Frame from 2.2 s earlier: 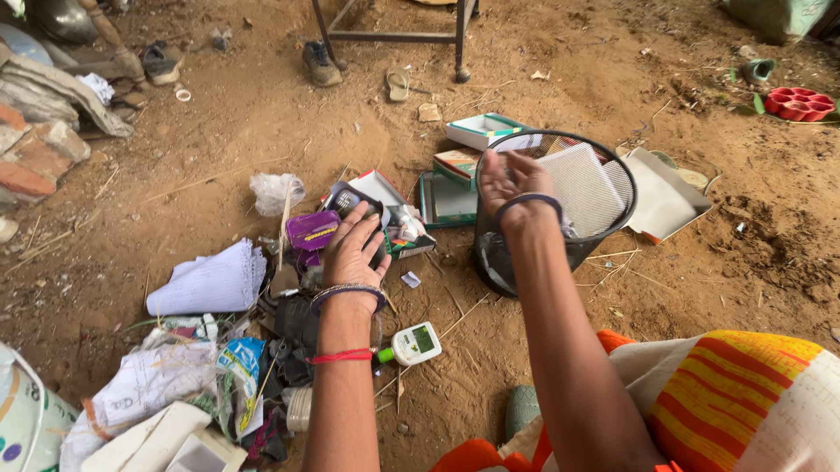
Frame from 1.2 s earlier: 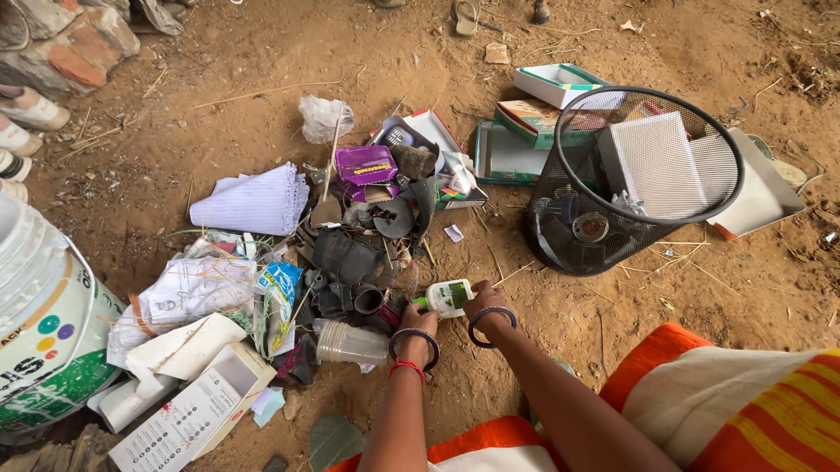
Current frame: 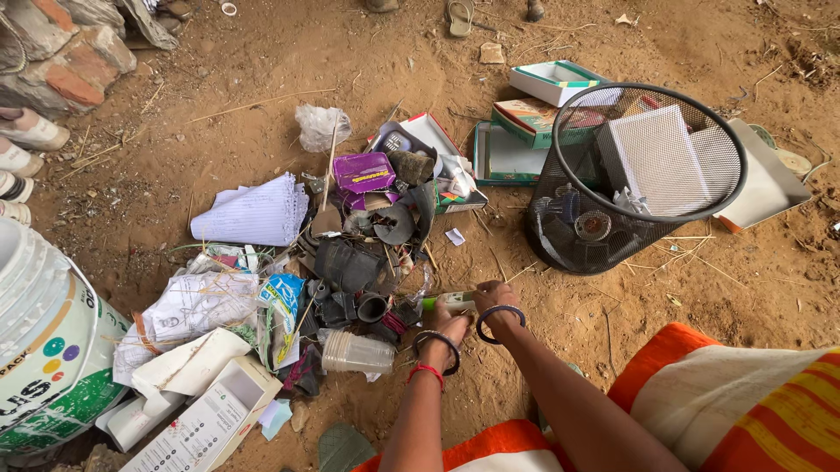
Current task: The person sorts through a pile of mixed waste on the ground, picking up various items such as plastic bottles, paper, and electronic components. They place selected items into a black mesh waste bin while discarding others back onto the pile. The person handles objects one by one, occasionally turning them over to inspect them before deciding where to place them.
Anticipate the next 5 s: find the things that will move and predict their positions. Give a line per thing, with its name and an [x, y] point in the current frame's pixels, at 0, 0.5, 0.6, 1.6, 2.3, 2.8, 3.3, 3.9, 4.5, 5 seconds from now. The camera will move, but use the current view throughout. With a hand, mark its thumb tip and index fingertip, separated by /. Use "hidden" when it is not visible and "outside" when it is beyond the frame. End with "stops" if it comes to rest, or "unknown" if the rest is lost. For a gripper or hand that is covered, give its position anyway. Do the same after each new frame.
white and green digital meter: [453, 302] [456, 303] [457, 302] [435, 184] [551, 203] [638, 218] stops
small dark maroon scrap: [392, 323] [392, 323] [392, 323] [392, 323] [392, 323] [392, 323] [392, 323] [392, 323] [389, 325] [404, 270]
left hand: [467, 322]/[447, 296] [444, 321]/[429, 306] [444, 321]/[428, 306] [412, 217]/[398, 195] [553, 157]/[536, 122] [416, 169]/[411, 148] [316, 231]/[315, 221] [365, 315]/[365, 325] [374, 317]/[376, 317] [372, 279]/[385, 285]
right hand: [475, 293]/[478, 290] [478, 298]/[484, 290] [476, 301]/[484, 291] [459, 202]/[462, 195] [657, 99]/[627, 106] [485, 140]/[493, 133] [359, 239]/[363, 229] [398, 308]/[401, 313] [382, 335]/[387, 313] [386, 294]/[386, 294]

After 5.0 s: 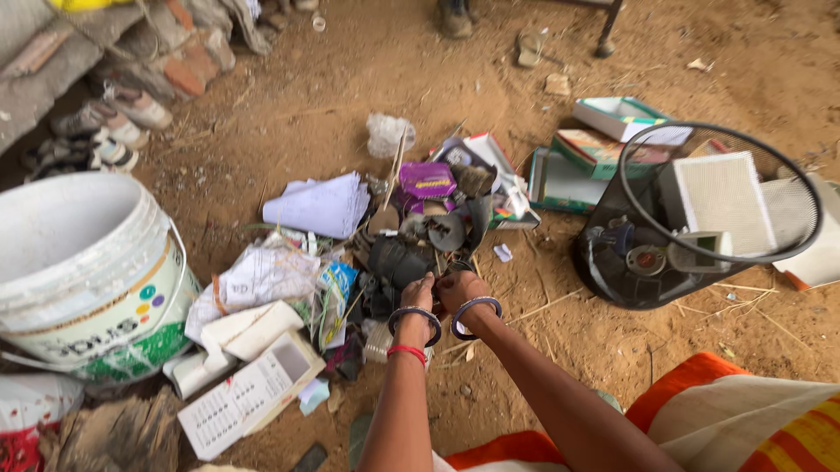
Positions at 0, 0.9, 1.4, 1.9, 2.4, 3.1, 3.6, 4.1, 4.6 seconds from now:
small dark maroon scrap: [454, 273] [622, 119] [632, 168] [641, 211] [649, 247] stops
short black plastic cylinder: [421, 305] [421, 305] [421, 305] [421, 305] [421, 305] [424, 322] [436, 322] [433, 271] [437, 226]
left hand: [428, 273]/[438, 281] [564, 160]/[560, 148] [524, 179]/[524, 172] [406, 270]/[405, 268] [407, 292]/[411, 296] [404, 305]/[405, 304] [418, 308]/[419, 307] [422, 284]/[417, 281] [419, 245]/[417, 241]
right hand: [440, 288]/[439, 288] [638, 127]/[648, 110] [573, 163]/[571, 149] [440, 281]/[436, 275] [432, 333]/[428, 307] [445, 331]/[443, 320] [456, 340]/[453, 330] [444, 284]/[443, 281] [451, 250]/[444, 233]

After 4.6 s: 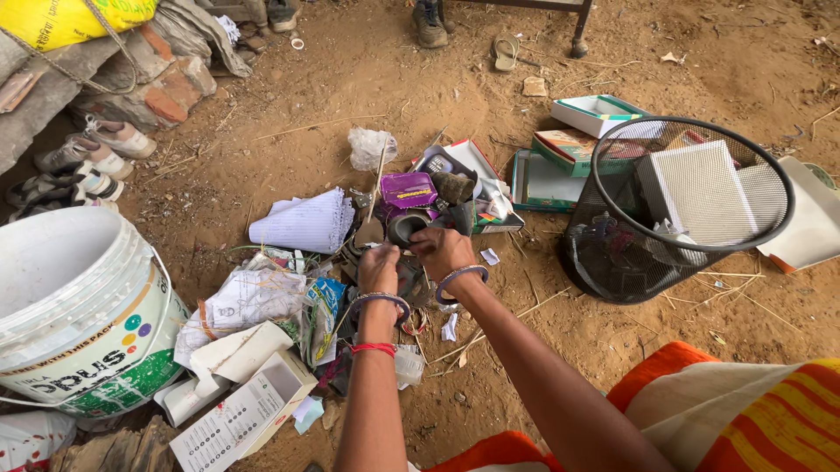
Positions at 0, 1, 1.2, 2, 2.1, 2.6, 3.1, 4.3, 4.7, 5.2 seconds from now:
short black plastic cylinder: [408, 229] [448, 312] [448, 312] hidden hidden hidden hidden [444, 308] [426, 301] [388, 220]
stack of clear plastic cups: [407, 366] [379, 349] [375, 352] [426, 268] [433, 245] [589, 131] [647, 203] stops
left hand: [394, 249]/[392, 246] [351, 354]/[347, 342] [362, 357]/[360, 352] [402, 269]/[391, 262] [407, 251]/[394, 241] [521, 157]/[511, 131] [537, 171]/[533, 147] [424, 315]/[433, 316] [417, 315]/[425, 314] [385, 219]/[391, 224]
right hand: [424, 252]/[416, 237] [404, 373]/[408, 342] [413, 389]/[395, 337] [413, 287]/[439, 261] [418, 261]/[442, 239] [609, 121]/[608, 126] [581, 152]/[568, 157] [443, 311]/[442, 318] [435, 300]/[432, 304] [414, 236]/[403, 230]

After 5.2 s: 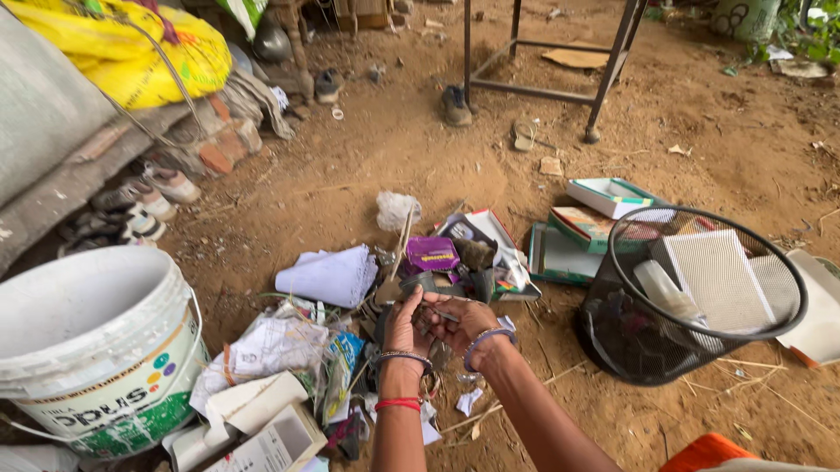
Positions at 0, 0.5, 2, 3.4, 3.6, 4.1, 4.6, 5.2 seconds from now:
short black plastic cylinder: [417, 288] [433, 247] [508, 243] hidden hidden hidden hidden hidden
black rubber sheet piece: hidden hidden hidden [401, 327] [396, 319] [401, 268] [389, 244] [431, 250]
left hand: [415, 288]/[420, 293] [451, 268]/[427, 225] [524, 250]/[511, 232] [387, 328]/[377, 323] [388, 330]/[376, 320] [389, 289]/[397, 315] [377, 259]/[378, 264] [409, 251]/[411, 250]
right hand: [440, 304]/[430, 298] [465, 242]/[467, 228] [568, 241]/[561, 231] [411, 334]/[412, 339] [413, 306]/[404, 308] [440, 251]/[436, 257] [460, 252]/[457, 251] [456, 261]/[457, 248]

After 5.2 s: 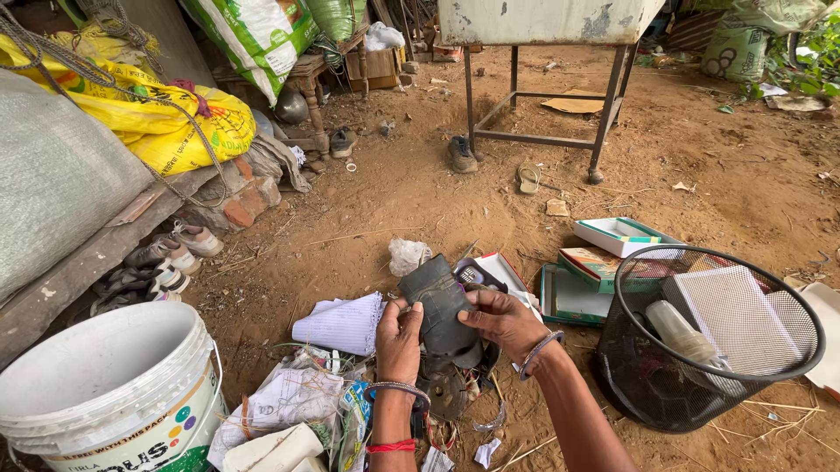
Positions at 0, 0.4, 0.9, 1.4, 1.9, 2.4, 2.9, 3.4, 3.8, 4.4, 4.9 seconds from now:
black rubber sheet piece: [440, 304] [452, 298] [456, 311] [456, 324] [453, 319] [451, 316] [497, 292] [640, 277] [701, 347] stops
left hand: [418, 305]/[421, 303] [446, 324]/[432, 306] [439, 321]/[431, 306] [416, 320]/[422, 311] [422, 312]/[420, 292] [435, 313]/[415, 292] [440, 303]/[439, 294] [568, 309]/[566, 298] [611, 337]/[604, 320] [407, 352]/[404, 347] [382, 372]/[383, 368]
right hand: [464, 314]/[464, 301] [473, 307]/[475, 295] [468, 309]/[468, 294] [478, 300]/[461, 283] [473, 319]/[471, 281] [474, 320]/[473, 290] [511, 284]/[511, 280] [661, 272]/[652, 265] [640, 274]/[633, 274] [465, 344]/[462, 347] [419, 401]/[417, 390]

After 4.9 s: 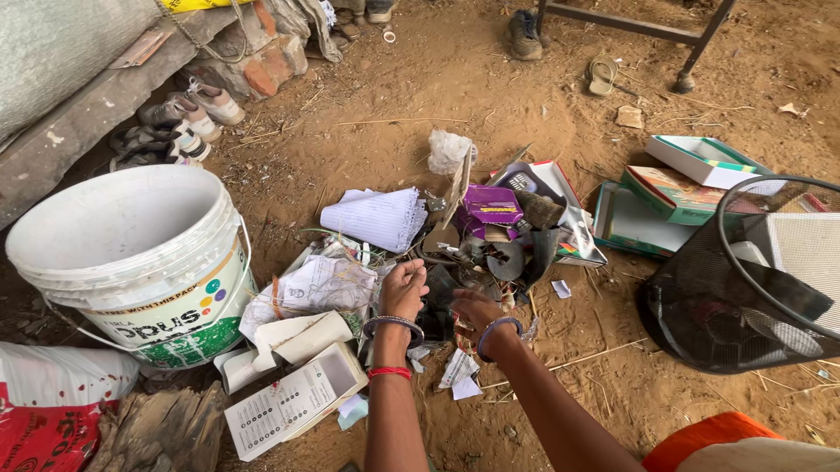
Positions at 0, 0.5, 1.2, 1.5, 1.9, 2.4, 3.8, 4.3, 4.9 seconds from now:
dirt-stained black rubber sheet piece: [441, 285] [441, 285] [446, 244] [477, 234] [491, 219] [497, 224] [483, 258] [489, 248] [483, 245]
left hand: [423, 268]/[422, 264] [418, 271]/[417, 266] [419, 257]/[427, 267] [412, 237]/[435, 253] [455, 257]/[460, 232] [479, 259]/[468, 229] [461, 249]/[473, 230] [489, 239]/[479, 225] [473, 235]/[463, 224]
right hand: [455, 301]/[453, 290] [447, 321]/[446, 294] [470, 252]/[465, 257] [499, 238]/[491, 259] [517, 224]/[528, 229] [523, 232]/[530, 204] [506, 252]/[505, 212] [510, 244]/[513, 214] [518, 237]/[512, 211]

